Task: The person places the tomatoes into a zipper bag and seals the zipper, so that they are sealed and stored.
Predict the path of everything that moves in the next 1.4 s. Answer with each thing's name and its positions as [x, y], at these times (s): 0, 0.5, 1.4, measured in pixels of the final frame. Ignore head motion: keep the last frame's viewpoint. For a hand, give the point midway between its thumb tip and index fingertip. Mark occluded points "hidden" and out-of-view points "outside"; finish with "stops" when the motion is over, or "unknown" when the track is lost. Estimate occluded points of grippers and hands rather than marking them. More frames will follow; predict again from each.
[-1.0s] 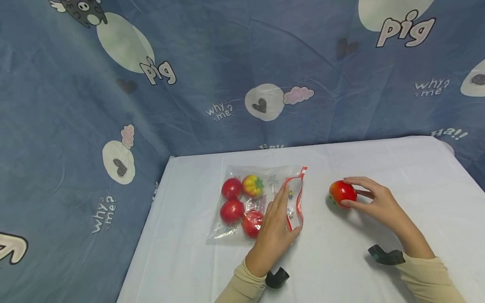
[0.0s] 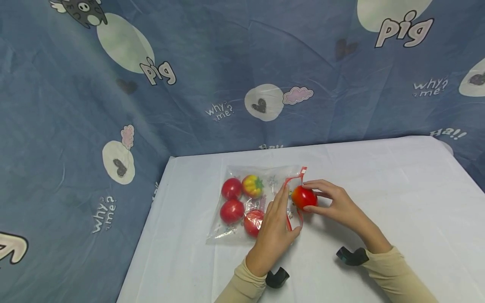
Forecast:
red tomato: [304, 198] [293, 201] [284, 202]
right hand: [296, 198] [281, 201] [276, 201]

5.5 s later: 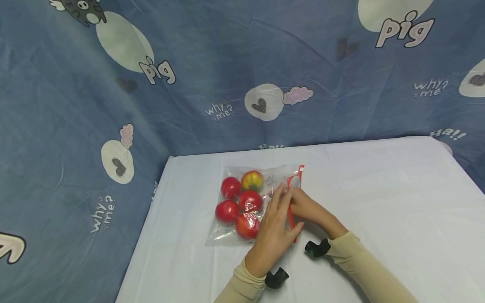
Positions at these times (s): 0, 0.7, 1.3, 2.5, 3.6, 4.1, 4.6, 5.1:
clear zipper bag with red seal: [255, 205] [255, 205] [256, 206] [268, 208] [270, 206] [271, 208] [286, 219] [290, 219]
red tomato: [250, 202] [250, 202] [250, 202] [250, 202] [250, 202] [261, 210] [288, 222] [292, 224]
left hand: [290, 204] [289, 200] [274, 186] [286, 159] [289, 165] [269, 152] [243, 166] [235, 175]
right hand: [269, 200] [284, 208] [291, 219] [290, 252] [292, 240] [316, 216] [326, 174] [318, 166]

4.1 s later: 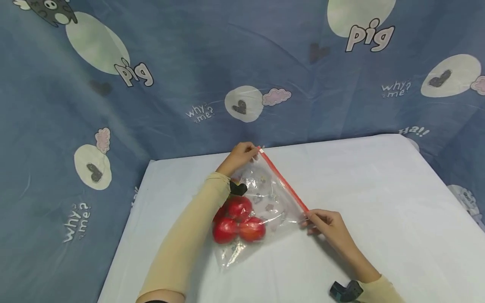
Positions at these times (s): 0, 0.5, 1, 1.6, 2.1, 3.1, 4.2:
clear zipper bag with red seal: [254, 208] [268, 217] stops
red tomato: [239, 209] [267, 220] stops
left hand: [250, 153] [225, 168] [217, 176] stops
right hand: [296, 213] [305, 173] [297, 165] [298, 165] [298, 165] [285, 155] [231, 171]

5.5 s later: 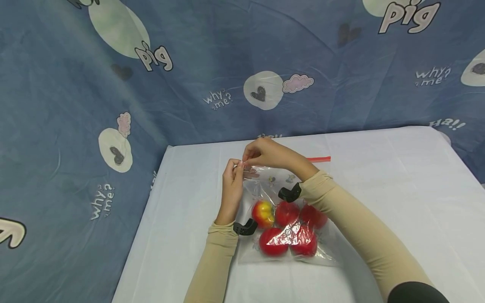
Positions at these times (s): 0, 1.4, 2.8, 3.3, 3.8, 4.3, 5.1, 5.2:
right hand: [237, 166] [245, 166] [249, 168] [257, 168] [267, 167] [276, 167] [290, 166] [291, 166]

